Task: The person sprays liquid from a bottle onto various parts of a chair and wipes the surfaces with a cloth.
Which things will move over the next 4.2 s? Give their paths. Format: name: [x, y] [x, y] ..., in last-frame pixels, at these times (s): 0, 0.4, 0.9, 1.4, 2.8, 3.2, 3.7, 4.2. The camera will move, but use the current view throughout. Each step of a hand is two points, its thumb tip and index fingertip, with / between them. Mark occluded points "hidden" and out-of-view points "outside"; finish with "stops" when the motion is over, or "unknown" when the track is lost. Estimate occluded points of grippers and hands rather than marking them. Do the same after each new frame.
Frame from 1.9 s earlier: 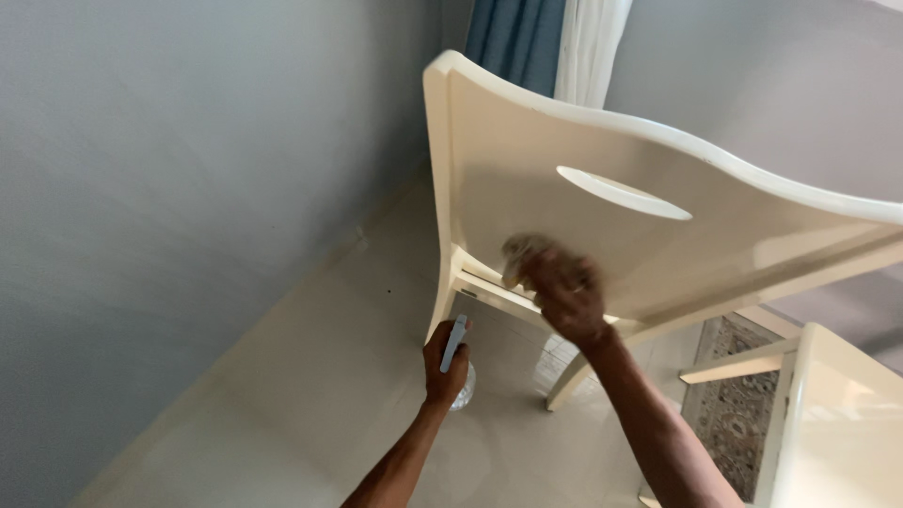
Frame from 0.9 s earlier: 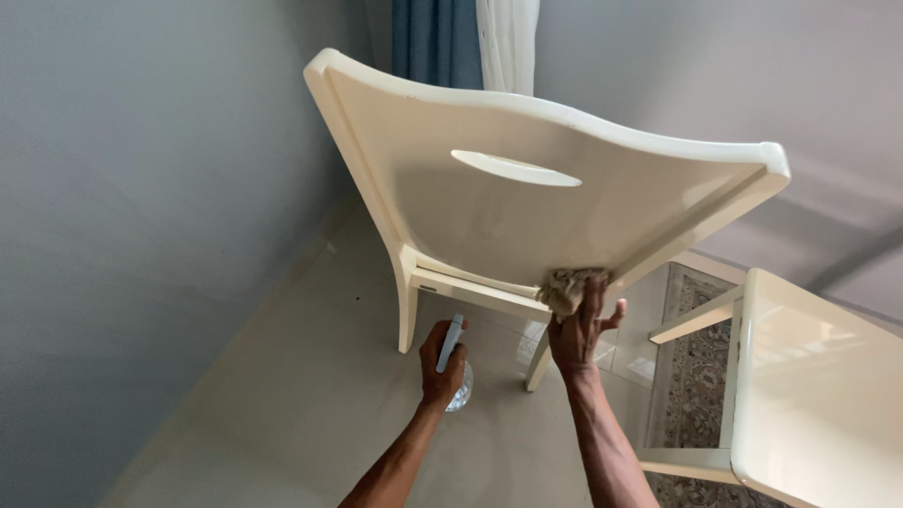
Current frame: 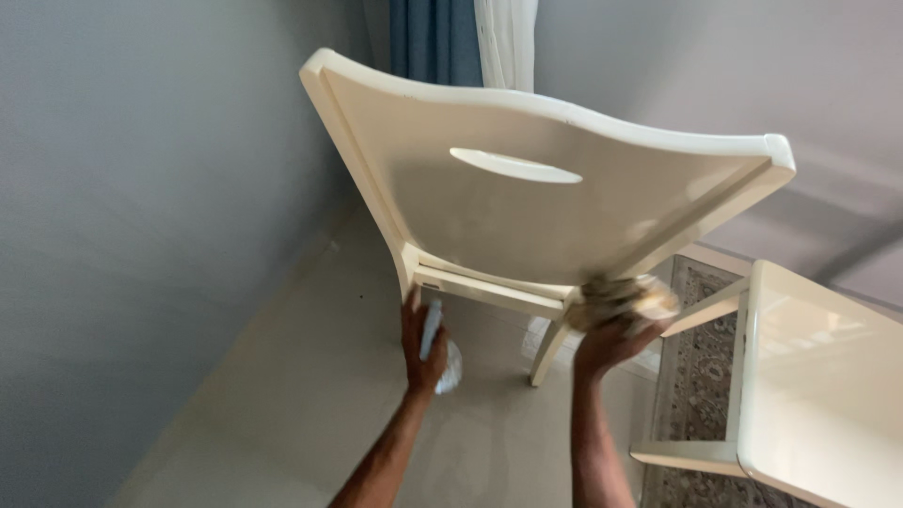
cream wooden chair: [501, 237] [505, 234] [452, 209] [391, 209] [391, 209] [391, 209] [391, 209] [409, 209]
clear spray bottle with blue trigger: [439, 350] [431, 294] [387, 272] [380, 337] [385, 345] [381, 345] [386, 344] [397, 343]
patterned beige cleaning cloth: [621, 301] [616, 291] [523, 282] [431, 176] [447, 290] [450, 280] [403, 145] [413, 150]
left hand: [439, 331]/[428, 295] [436, 284]/[400, 224] [390, 247]/[369, 197] [387, 320]/[384, 286] [390, 331]/[395, 310] [383, 331]/[389, 310] [388, 329]/[392, 309] [398, 327]/[403, 304]
right hand: [639, 312]/[644, 298] [646, 275]/[619, 271] [543, 280]/[534, 268] [419, 185]/[446, 152] [421, 295]/[454, 280] [421, 282]/[454, 274] [371, 157]/[410, 126] [401, 153]/[394, 131]

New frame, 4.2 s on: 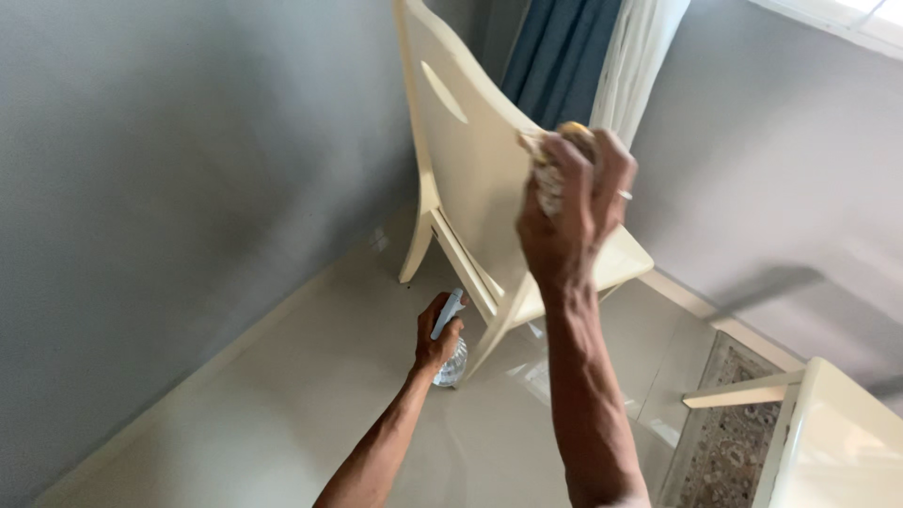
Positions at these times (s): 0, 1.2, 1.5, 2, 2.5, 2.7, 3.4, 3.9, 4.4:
cream wooden chair: [501, 219] [642, 264] [624, 258] stops
clear spray bottle with blue trigger: [449, 340] [455, 331] [439, 331] [426, 339] [413, 337] [412, 338] [428, 323] [457, 290] [469, 290]
patterned beige cleaning cloth: [556, 164] [604, 141] [597, 158] [518, 254] [527, 237] [523, 264] [539, 262] [601, 124] [720, 205]
left hand: [454, 325]/[464, 305] [464, 315]/[475, 302] [446, 315]/[457, 300] [433, 324]/[441, 308] [418, 322]/[428, 306] [418, 324]/[427, 307] [434, 308]/[445, 291] [463, 274]/[477, 257] [478, 274]/[493, 257]
right hand: [539, 164]/[549, 143] [580, 127]/[595, 94] [534, 144]/[537, 108] [493, 277]/[477, 244] [512, 248]/[491, 216] [487, 280]/[482, 256] [507, 278]/[493, 264] [597, 152]/[605, 116] [664, 219]/[704, 193]

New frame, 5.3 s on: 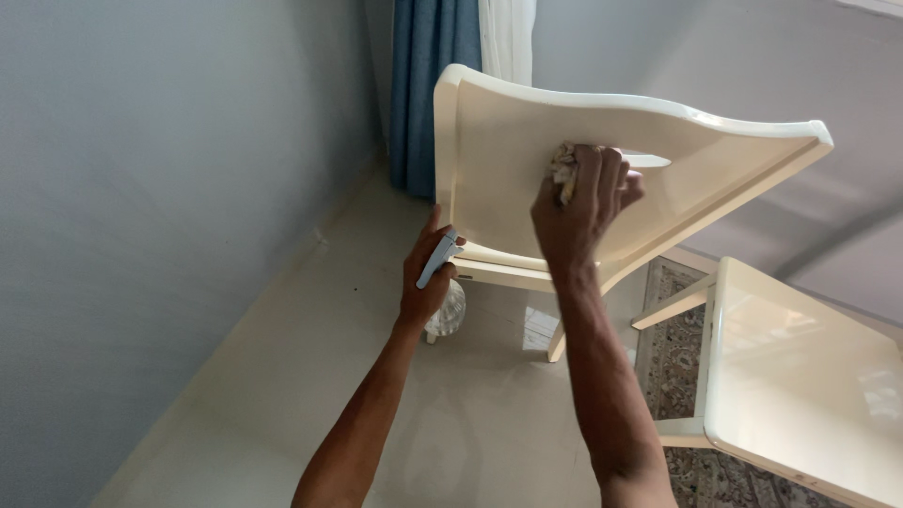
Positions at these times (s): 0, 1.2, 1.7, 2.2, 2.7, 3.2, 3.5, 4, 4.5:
cream wooden chair: [543, 233] [481, 222] [394, 228] [373, 235] [379, 229] [427, 224] [429, 219] [427, 211] [423, 207]
clear spray bottle with blue trigger: [442, 285] [395, 253] [334, 369] [321, 332] [331, 325] [350, 273] [346, 270] [331, 321] [352, 319]
patterned beige cleaning cloth: [567, 172] [574, 276] [301, 245] [490, 250] [523, 274] [542, 342] [501, 360] [436, 346] [432, 350]
left hand: [449, 271]/[455, 230] [404, 227]/[410, 202] [332, 303]/[326, 278] [316, 306]/[313, 293] [329, 300]/[328, 289] [352, 241]/[354, 229] [353, 239]/[358, 216] [341, 274]/[346, 275] [365, 261]/[361, 270]
right hand: [559, 170]/[572, 147] [574, 274]/[592, 247] [282, 259]/[306, 226] [477, 246]/[501, 232] [520, 268]/[512, 267] [527, 330]/[522, 331] [488, 344]/[484, 345] [436, 329]/[440, 327] [428, 333]/[428, 333]

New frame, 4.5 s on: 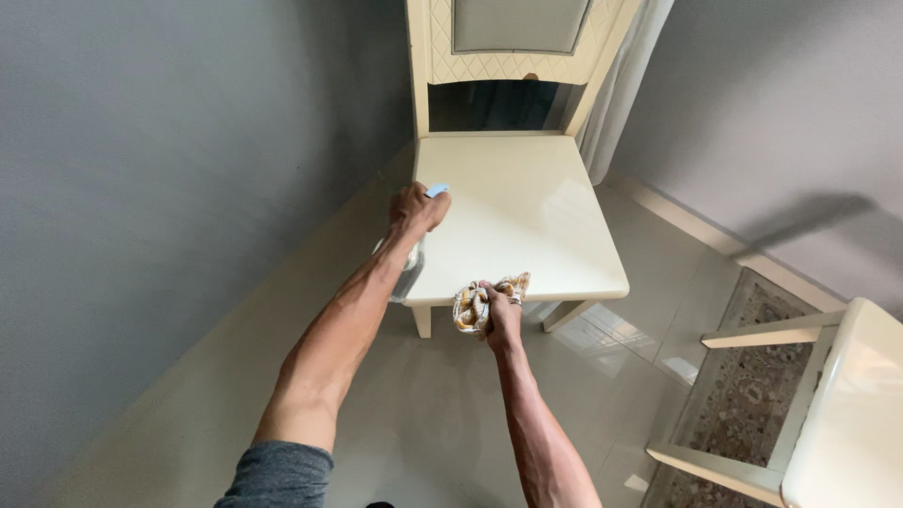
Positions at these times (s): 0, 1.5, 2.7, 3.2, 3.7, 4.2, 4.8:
clear spray bottle with blue trigger: [412, 251] [406, 288] [391, 291] [397, 285] [385, 267] [394, 267] [396, 269]
patterned beige cleaning cloth: [484, 302] [636, 299] [554, 224] [424, 221] [571, 250] [432, 264] [584, 209]
left hand: [438, 195]/[431, 204] [454, 262]/[448, 273] [393, 258]/[391, 255] [398, 255]/[394, 248] [393, 236]/[388, 232] [402, 238]/[394, 236] [405, 239]/[398, 237]
right hand: [485, 284]/[483, 285] [636, 292]/[666, 304] [540, 245]/[550, 217] [421, 250]/[423, 221] [563, 280]/[563, 253] [413, 313]/[416, 273] [543, 214]/[576, 197]

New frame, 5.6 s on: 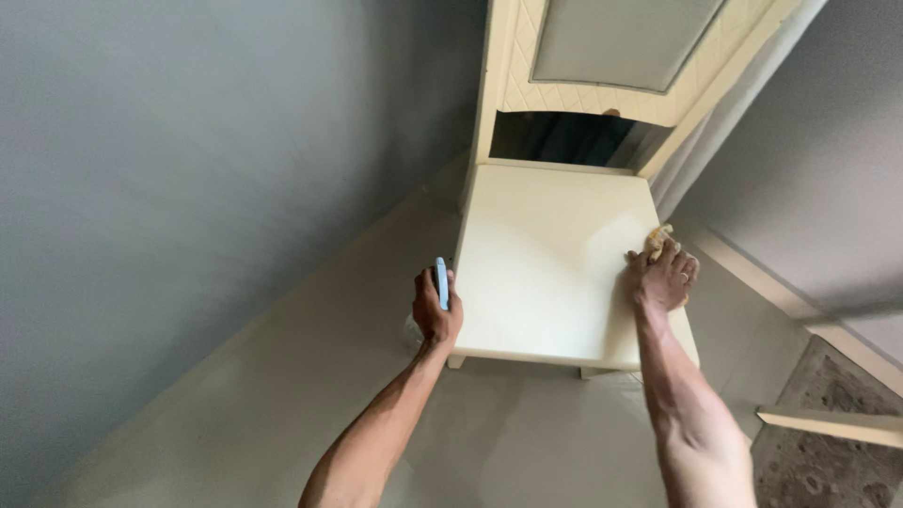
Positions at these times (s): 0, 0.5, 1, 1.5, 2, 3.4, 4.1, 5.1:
patterned beige cleaning cloth: [660, 247] [494, 175] [603, 177] [509, 177] [474, 218] [527, 212] [634, 216] [613, 233]
right hand: [635, 246]/[668, 229] [488, 209]/[486, 179] [565, 182]/[588, 160] [513, 212]/[505, 188] [486, 240]/[478, 220] [535, 246]/[532, 223] [605, 228]/[615, 210] [592, 257]/[607, 231]

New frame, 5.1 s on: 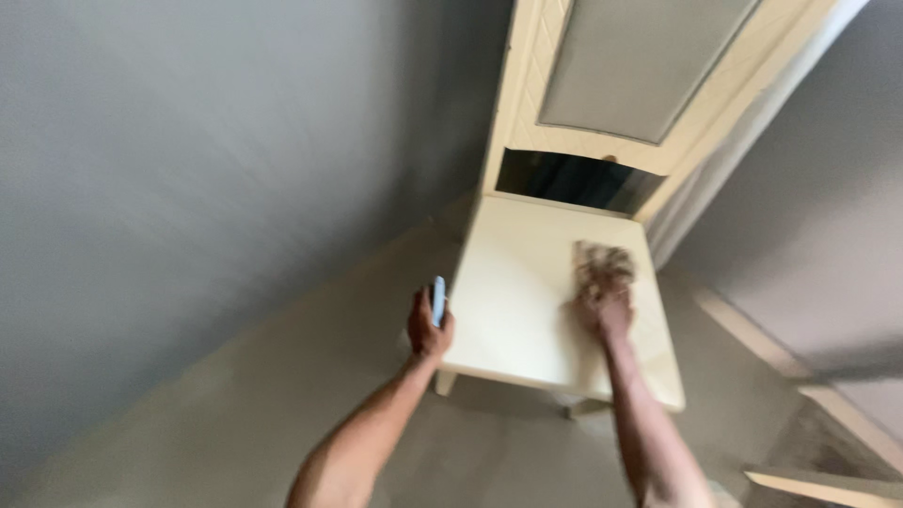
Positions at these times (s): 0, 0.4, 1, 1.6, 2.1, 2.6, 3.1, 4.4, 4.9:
clear spray bottle with blue trigger: [430, 317] [425, 319] [424, 318] [424, 318] [422, 320] [423, 322] [427, 321] [393, 334] [401, 331]
patterned beige cleaning cloth: [604, 268] [641, 292] [652, 320] [648, 321] [549, 321] [481, 292] [524, 248] [483, 270] [531, 281]
left hand: [444, 303]/[434, 289] [442, 301]/[432, 290] [439, 300]/[432, 293] [439, 298]/[431, 290] [438, 299]/[431, 289] [442, 301]/[433, 288] [443, 301]/[437, 290] [407, 318]/[405, 297] [417, 307]/[413, 289]
right hand: [583, 289]/[598, 266] [602, 301]/[623, 276] [618, 334]/[643, 309] [617, 334]/[633, 311] [567, 352]/[556, 326] [495, 327]/[489, 298] [511, 272]/[516, 245] [500, 284]/[487, 269] [519, 308]/[522, 281]

